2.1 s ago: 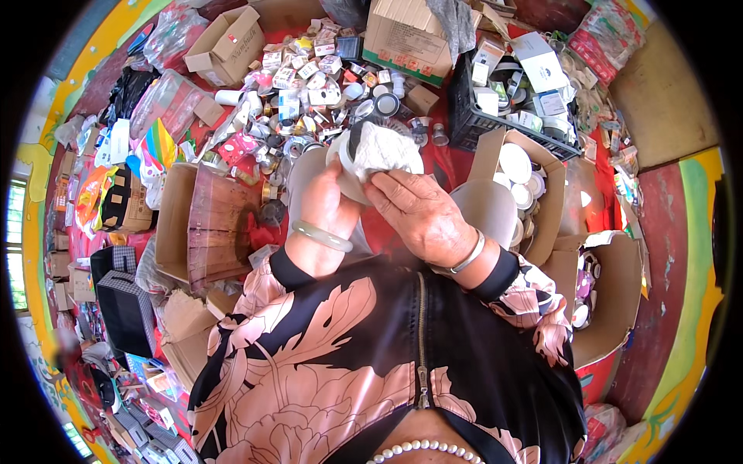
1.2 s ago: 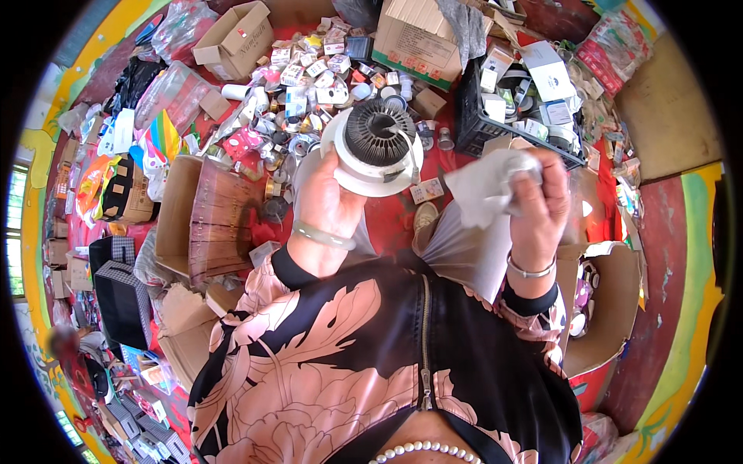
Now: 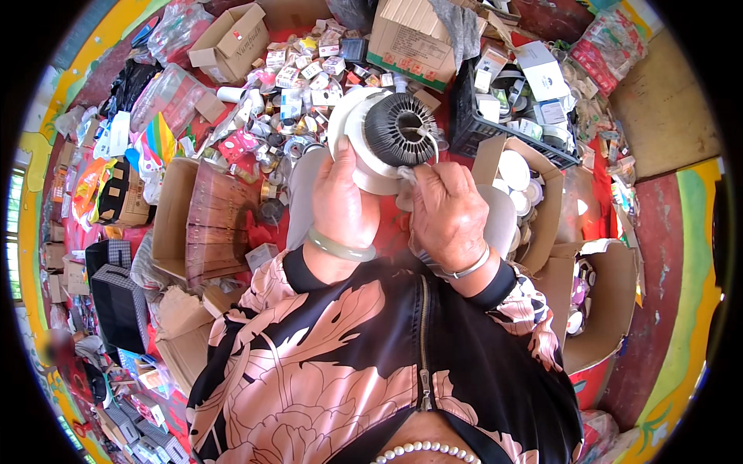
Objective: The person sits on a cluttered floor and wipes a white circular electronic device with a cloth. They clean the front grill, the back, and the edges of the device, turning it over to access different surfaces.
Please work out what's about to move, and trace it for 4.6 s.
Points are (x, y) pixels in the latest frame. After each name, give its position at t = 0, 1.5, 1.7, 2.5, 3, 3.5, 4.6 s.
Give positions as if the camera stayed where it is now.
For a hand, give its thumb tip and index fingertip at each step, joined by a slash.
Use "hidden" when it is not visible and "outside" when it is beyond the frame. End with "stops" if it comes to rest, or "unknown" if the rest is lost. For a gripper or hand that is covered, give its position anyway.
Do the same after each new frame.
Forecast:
round white downlight with black finned heat sink: (382, 138) (385, 131) (400, 138) (412, 143) (423, 151) (423, 157) (420, 163)
white wiping cloth: (406, 186) (452, 168) (451, 179) (453, 192) (466, 198) (466, 196) (458, 205)
left hand: (341, 137)/(363, 123) (341, 132)/(363, 117) (358, 138)/(379, 130) (359, 136)/(378, 119) (420, 189)/(383, 116) (415, 199)/(396, 134) (411, 185)/(402, 130)
right hand: (419, 192)/(416, 172) (419, 188)/(413, 169) (403, 197)/(395, 180) (471, 146)/(442, 141) (472, 155)/(457, 149) (468, 157)/(455, 161) (468, 166)/(453, 160)

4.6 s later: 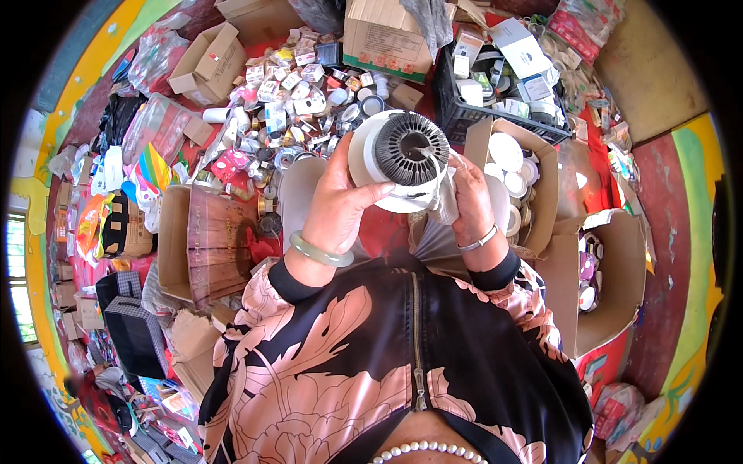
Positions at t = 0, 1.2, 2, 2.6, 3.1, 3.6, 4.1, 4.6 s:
round white downlight with black finned heat sink: (399, 160) (390, 170) (373, 150) (362, 135) (359, 125) (366, 127) (375, 134) (404, 171)
white wiping cloth: (446, 197) (470, 157) (438, 127) (422, 192) (384, 183) (392, 182) (395, 176) (410, 174)
left hand: (390, 185)/(375, 131) (343, 137)/(377, 132) (320, 145)/(354, 123) (296, 140)/(333, 111) (303, 138)/(343, 107) (314, 143)/(356, 111) (337, 148)/(374, 128) (369, 166)/(398, 148)
right hand: (450, 156)/(435, 152) (472, 133)/(465, 127) (425, 174)/(414, 144) (437, 199)/(435, 181) (402, 196)/(395, 172) (402, 203)/(394, 178) (430, 180)/(422, 155) (438, 167)/(407, 156)

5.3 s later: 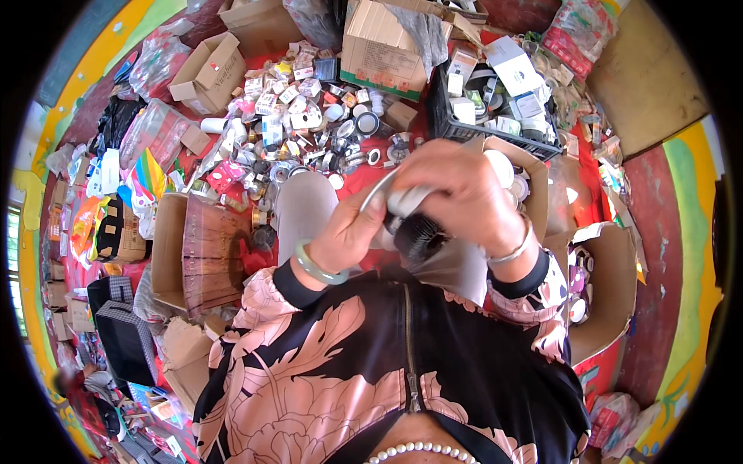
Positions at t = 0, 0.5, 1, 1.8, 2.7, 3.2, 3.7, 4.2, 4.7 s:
round white downlight with black finned heat sink: (407, 218) (403, 212) (380, 200) (362, 192) (392, 219) (397, 228) (364, 195) (365, 199) (351, 172)
white wiping cloth: (409, 200) (449, 193) (478, 176) (429, 189) (444, 210) (410, 178) (438, 169) (412, 208) (408, 193)
left hand: (376, 197)/(404, 177) (355, 191)/(384, 183) (315, 172)/(357, 162) (293, 176)/(332, 153) (339, 186)/(381, 183) (358, 193)/(387, 190) (308, 175)/(336, 164) (315, 179)/(342, 167) (306, 165)/(328, 149)
right hand: (418, 190)/(404, 181) (451, 194)/(440, 186) (476, 164)/(465, 154) (421, 196)/(411, 172) (430, 215)/(405, 167) (412, 178)/(408, 158) (454, 163)/(441, 134) (414, 198)/(409, 193) (420, 184)/(423, 168)

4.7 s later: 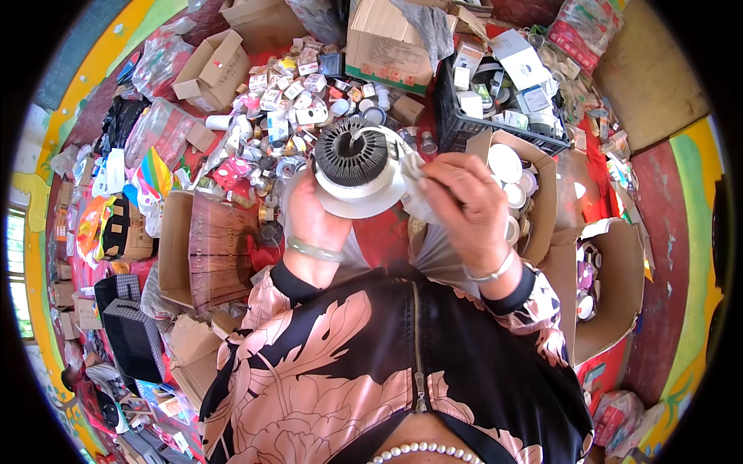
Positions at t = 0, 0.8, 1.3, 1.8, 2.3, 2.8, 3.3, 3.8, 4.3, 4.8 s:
round white downlight with black finned heat sink: (359, 167) (363, 149) (362, 145) (357, 128) (353, 135) (353, 133) (368, 135) (363, 171) (408, 237) (400, 235)
white wiping cloth: (416, 188) (416, 149) (415, 124) (377, 171) (442, 155) (363, 177) (407, 145) (483, 155) (437, 203) (430, 206)
left hand: (313, 161)/(335, 144) (310, 151)/(335, 129) (312, 146)/(332, 124) (307, 139)/(339, 113) (307, 141)/(326, 119) (303, 139)/(327, 118) (319, 146)/(346, 122) (293, 170)/(329, 141) (371, 205)/(392, 202) (383, 191)/(394, 191)
right hand: (428, 179)/(431, 163) (392, 197)/(382, 179) (418, 144)/(416, 129) (384, 181)/(377, 157) (449, 155)/(446, 139) (379, 216)/(367, 185) (413, 154)/(416, 140) (489, 151)/(480, 133) (428, 196)/(421, 182) (423, 198)/(421, 193)

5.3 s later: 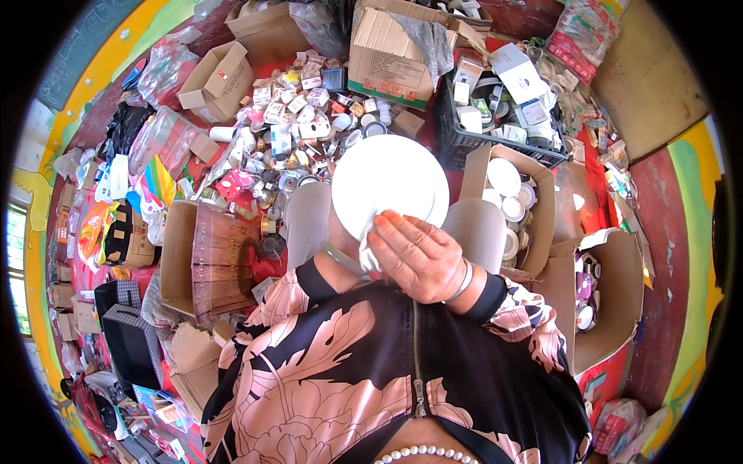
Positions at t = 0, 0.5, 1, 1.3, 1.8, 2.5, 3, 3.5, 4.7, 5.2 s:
round white downlight with black finned heat sink: (390, 190) (379, 201) (372, 202) (384, 210) (364, 182) (394, 207) (393, 213) (360, 200) (398, 149) (416, 165)
white wiping cloth: (370, 247) (402, 209) (393, 212) (372, 196) (458, 173) (408, 203) (397, 230) (492, 176) (442, 193) (456, 175)
left hand: (330, 174)/(385, 162) (347, 186)/(374, 170) (336, 189)/(363, 171) (344, 191)/(373, 172) (331, 173)/(355, 156) (376, 201)/(376, 179) (351, 200)/(373, 184) (318, 183)/(341, 161) (393, 176)/(365, 140) (427, 219)/(446, 200)
right hand: (396, 250)/(381, 227) (394, 220)/(398, 169) (389, 231)/(388, 181) (375, 200)/(372, 152) (469, 173)/(465, 159) (412, 206)/(412, 201) (405, 210)/(404, 206) (515, 168)/(506, 155) (441, 179)/(437, 161) (461, 164)/(456, 146)

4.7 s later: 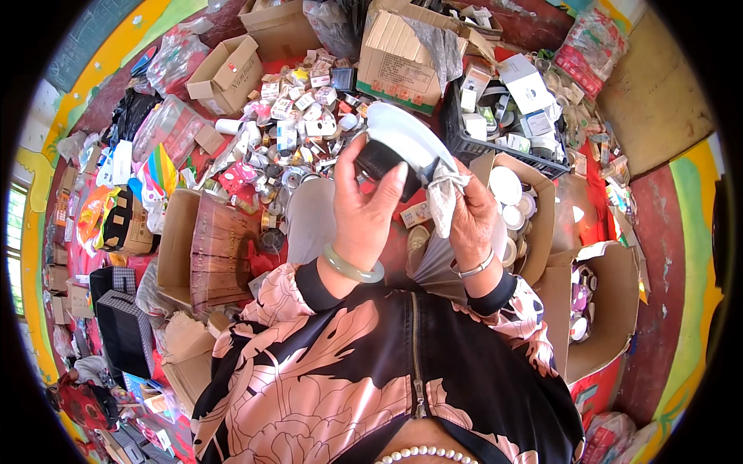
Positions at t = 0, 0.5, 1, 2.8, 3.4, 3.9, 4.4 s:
round white downlight with black finned heat sink: (404, 148) (421, 165) (412, 201) (421, 208) (420, 238) (411, 233) (410, 242)
white wiping cloth: (445, 194) (459, 177) (449, 197) (531, 177) (449, 203) (492, 219) (443, 219)
left hand: (398, 174)/(372, 137) (429, 219)/(449, 201) (385, 251)/(416, 245) (413, 229)/(418, 179) (420, 230)/(430, 206) (403, 226)/(414, 204) (407, 245)/(414, 209)
right hand: (445, 181)/(442, 162) (465, 167)/(460, 149) (443, 173)/(433, 162) (539, 164)/(540, 151) (449, 211)/(441, 198) (498, 203)/(502, 195) (455, 244)/(448, 226)

